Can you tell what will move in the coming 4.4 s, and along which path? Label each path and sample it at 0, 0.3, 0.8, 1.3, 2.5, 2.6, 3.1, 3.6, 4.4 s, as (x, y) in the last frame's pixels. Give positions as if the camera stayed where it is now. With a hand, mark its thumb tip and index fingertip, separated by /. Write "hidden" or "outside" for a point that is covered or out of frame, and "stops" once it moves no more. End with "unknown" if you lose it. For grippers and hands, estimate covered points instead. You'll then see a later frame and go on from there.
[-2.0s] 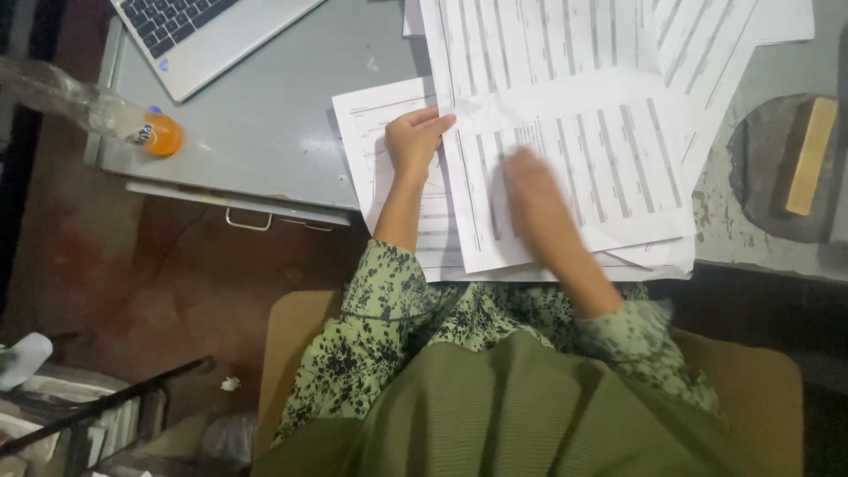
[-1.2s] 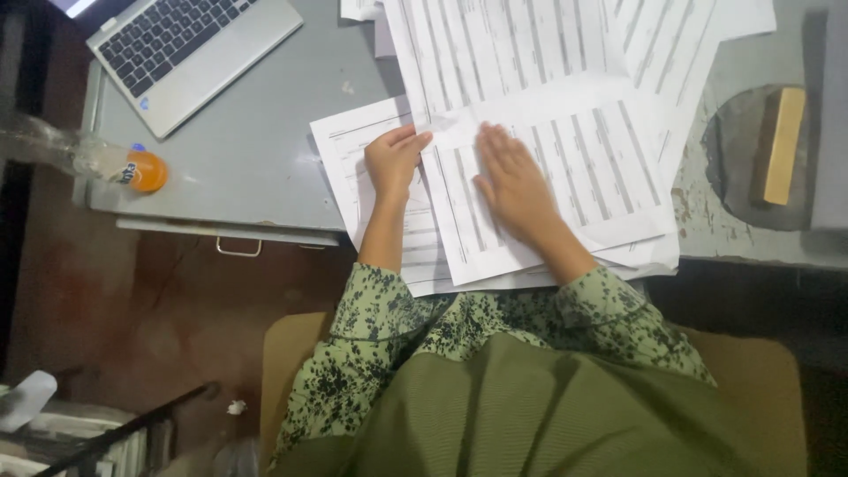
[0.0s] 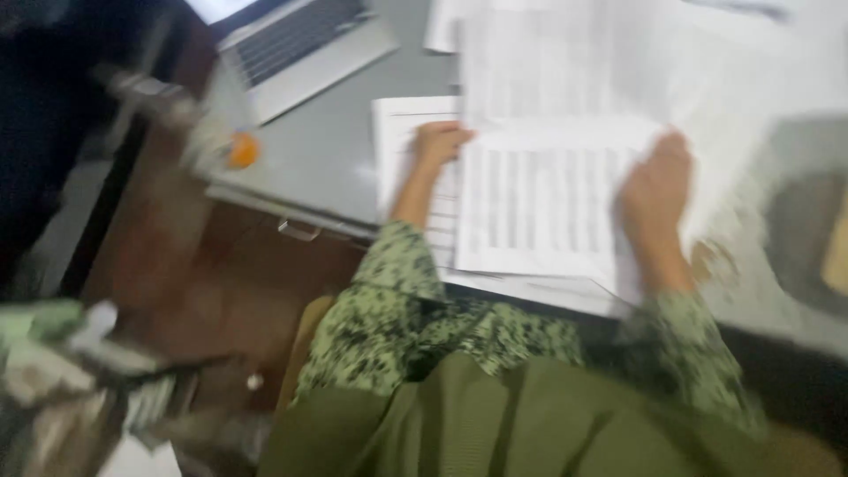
printed paper sheet: (563, 135) (572, 126) (562, 122) (565, 120) (551, 114) (547, 117) (550, 116) (541, 136) (540, 132)
left hand: (472, 133)/(460, 127) (477, 123)/(465, 111) (472, 115)/(460, 102) (472, 112)/(461, 100) (645, 155)/(650, 136) (643, 160)/(650, 136) (651, 175)/(652, 137) (629, 211)/(631, 167) (623, 205)/(626, 157)
right hand: (638, 167)/(659, 140) (637, 159)/(666, 127) (593, 172)/(655, 140) (596, 170)/(655, 147) (633, 179)/(643, 167) (633, 198)/(643, 187) (617, 285)/(638, 266) (633, 166)/(709, 105) unknown

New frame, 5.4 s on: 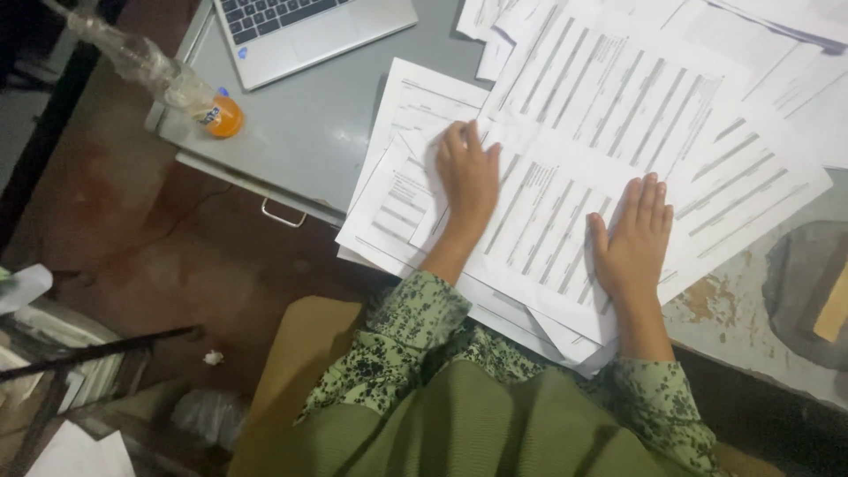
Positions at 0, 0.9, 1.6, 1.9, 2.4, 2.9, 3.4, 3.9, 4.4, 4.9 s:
printed paper sheet: (583, 152) (577, 148) (579, 157) (572, 161) (579, 162) (588, 162) (575, 186) (585, 243) (563, 164) (632, 208)
left hand: (501, 149)/(476, 122) (491, 114)/(476, 107) (489, 114)/(477, 104) (497, 121)/(488, 102) (500, 125)/(494, 103) (497, 124)/(493, 104) (511, 133)/(509, 123) (489, 137)/(515, 124) (432, 192)/(442, 167) (498, 275)/(501, 248)
right hand: (588, 215)/(635, 181) (591, 214)/(635, 183) (591, 215)/(635, 185) (644, 209)/(657, 194) (656, 199)/(697, 183) (670, 199)/(706, 181) (682, 214)/(687, 207) (705, 210)/(703, 206) (702, 283)/(685, 267) (522, 305)/(539, 282)

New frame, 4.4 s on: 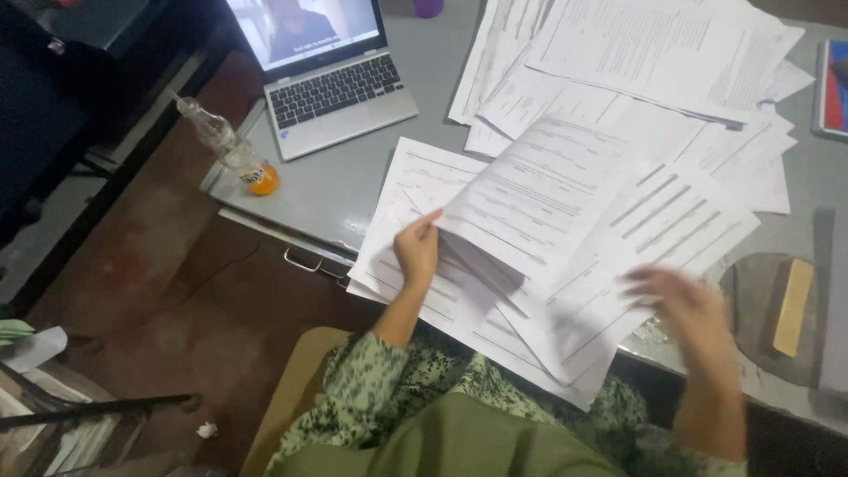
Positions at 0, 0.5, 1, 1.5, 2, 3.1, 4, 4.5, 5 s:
printed paper sheet: (537, 205) (593, 235) (573, 224) (586, 260) (560, 282) (554, 299) (585, 258) (576, 254) (571, 250)
left hand: (433, 229)/(441, 210) (489, 298)/(491, 274) (532, 345)/(534, 308) (480, 283)/(450, 229) (479, 291)/(474, 278) (469, 280)/(475, 271) (483, 252)/(470, 255) (482, 240)/(469, 253) (479, 236)/(467, 251)
right hand: (651, 286)/(637, 275) (509, 316)/(525, 302) (540, 313)/(542, 310) (634, 349)/(638, 340) (628, 360)/(640, 362) (626, 363)/(625, 353) (637, 335)/(649, 345) (638, 327)/(652, 344) (640, 321)/(653, 352)

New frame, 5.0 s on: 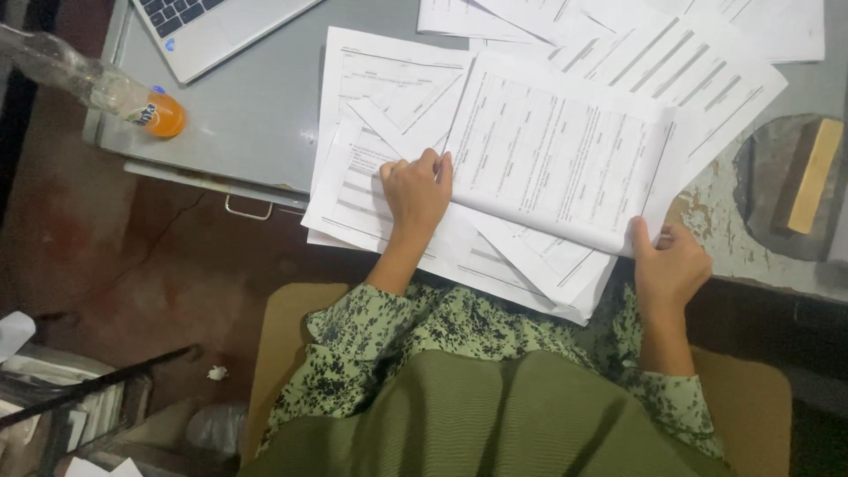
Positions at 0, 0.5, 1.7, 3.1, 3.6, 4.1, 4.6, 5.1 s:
printed paper sheet: (559, 152) (566, 154) (565, 151) (563, 149) (579, 130) (569, 131) (579, 123) (561, 134)
wooden block: (815, 176) (815, 176) (815, 176) (815, 176) (815, 176) (640, 144) (697, 141) (766, 158)
left hand: (447, 155)/(436, 175) (459, 149)/(437, 171) (508, 206)/(495, 173) (500, 204)/(498, 166) (513, 187)/(506, 149) (521, 197)/(507, 165) (531, 187)/(518, 145) (510, 197)/(506, 164)
right hand: (639, 220)/(654, 251) (639, 222)/(656, 246) (635, 221)/(665, 209) (537, 250)/(548, 206) (767, 208)/(825, 187) (620, 147)/(655, 108) (643, 146)/(669, 106) (728, 168)/(770, 132)

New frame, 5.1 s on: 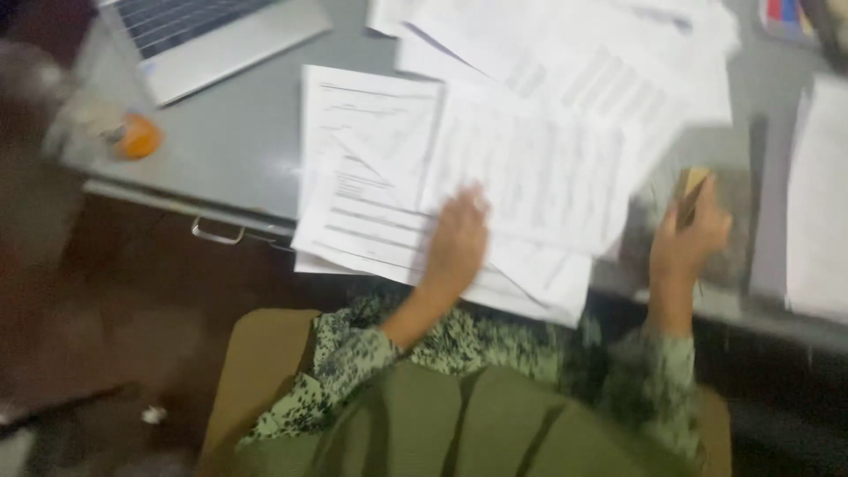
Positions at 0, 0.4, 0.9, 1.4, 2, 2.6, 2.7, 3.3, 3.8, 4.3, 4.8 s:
printed paper sheet: (530, 172) (517, 160) (522, 162) (535, 170) (534, 175) (539, 166) (542, 172) (527, 181) (532, 173) (523, 183) (527, 171)
wooden block: (692, 196) (524, 187) (455, 127) (469, 163) (567, 184) (672, 207) (676, 208) (533, 228) (613, 268) (492, 209) (484, 103)
left hand: (484, 228)/(481, 198) (502, 268)/(492, 229) (506, 263)/(493, 227) (491, 266)/(493, 247) (487, 257)/(494, 242) (489, 233)/(484, 224) (492, 236)/(483, 227) (435, 240)/(450, 220) (448, 250)/(452, 218) (489, 262)/(490, 241) (488, 258)/(487, 235)
right hand: (662, 204)/(694, 175) (498, 208)/(484, 193) (418, 140)/(417, 134) (459, 158)/(463, 140) (518, 173)/(523, 157) (657, 210)/(671, 178) (664, 208)/(684, 183) (491, 245)/(477, 231) (580, 260)/(570, 244) (455, 213)/(443, 210) (450, 107)/(445, 88)

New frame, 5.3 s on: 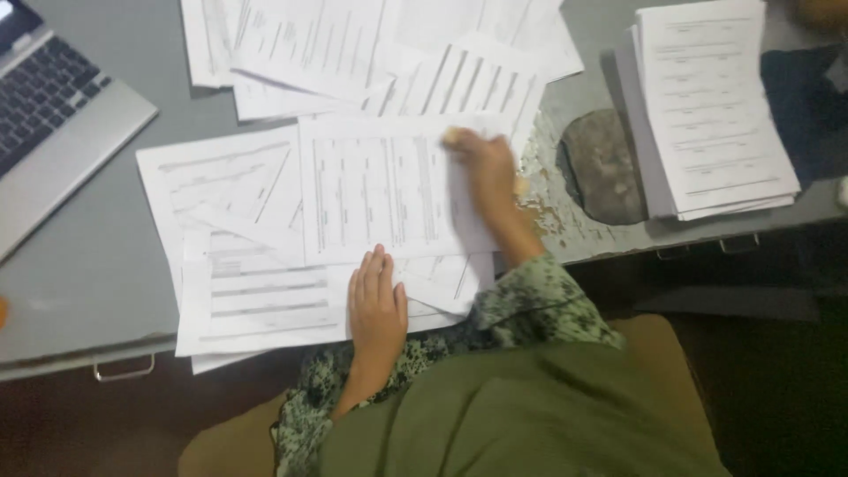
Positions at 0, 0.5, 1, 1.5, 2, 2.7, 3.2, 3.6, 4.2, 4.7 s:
printed paper sheet: (400, 188) (418, 191) (421, 197) (432, 193) (426, 197) (502, 49) (759, 137) (750, 136) (742, 153) hidden
wooden block: (484, 159) (564, 164) stops
stack of folded papers: (713, 109) (713, 109) (713, 109) (713, 109) (713, 109) (713, 109) (713, 109) (713, 109) (703, 169) (713, 156)
left hand: (400, 286)/(389, 258) (424, 269)/(405, 230) (439, 264)/(433, 221) (444, 252)/(433, 215) (437, 258)/(466, 217) (465, 131)/(465, 99) (696, 141)/(733, 139) (692, 129)/(726, 121) (717, 238)/(703, 176) (711, 161)/(683, 150)
right hand: (453, 143)/(466, 145) (520, 219)/(521, 194) (504, 249)/(501, 231) (523, 244)/(529, 218) (536, 224)/(527, 225) (675, 250)/(660, 234) (765, 223)/(754, 229) (783, 211)/(758, 215) (789, 202)/(746, 203) outside

